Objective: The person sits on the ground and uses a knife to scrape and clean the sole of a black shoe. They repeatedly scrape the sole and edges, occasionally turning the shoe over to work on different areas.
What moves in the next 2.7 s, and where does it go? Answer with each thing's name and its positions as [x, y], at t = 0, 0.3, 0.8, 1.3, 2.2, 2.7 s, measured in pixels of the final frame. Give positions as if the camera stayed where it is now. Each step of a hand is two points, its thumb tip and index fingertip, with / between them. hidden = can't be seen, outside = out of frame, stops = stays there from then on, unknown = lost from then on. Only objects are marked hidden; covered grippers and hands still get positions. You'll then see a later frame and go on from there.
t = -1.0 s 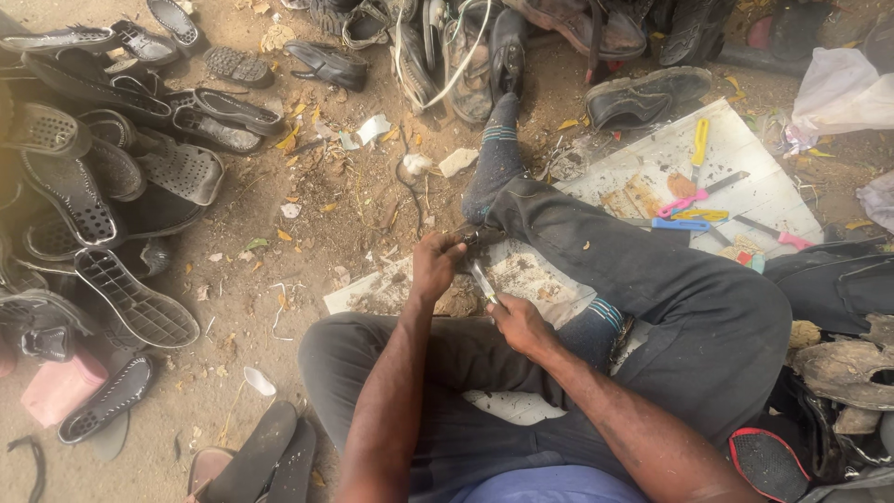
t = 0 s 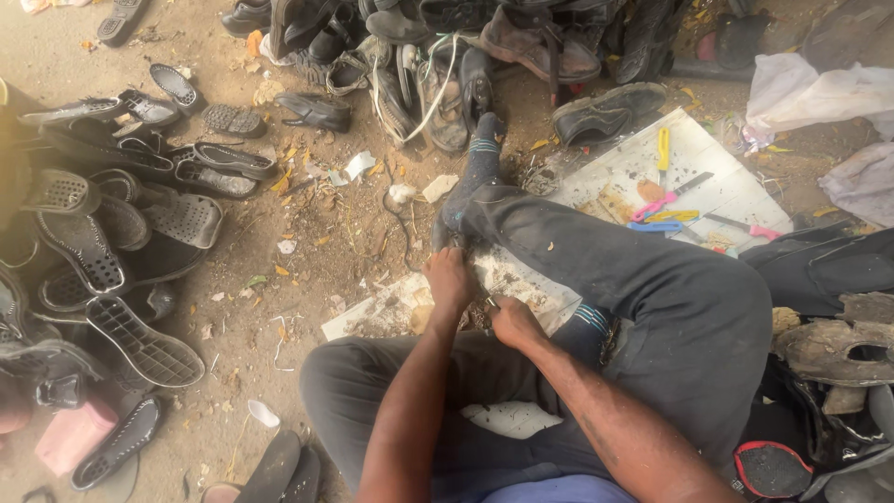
right hand: [489, 305]/[492, 308] [494, 307]/[499, 311] [472, 291]/[473, 290] [482, 320]/[487, 318] [476, 302]/[480, 299] [471, 298]/[472, 290]

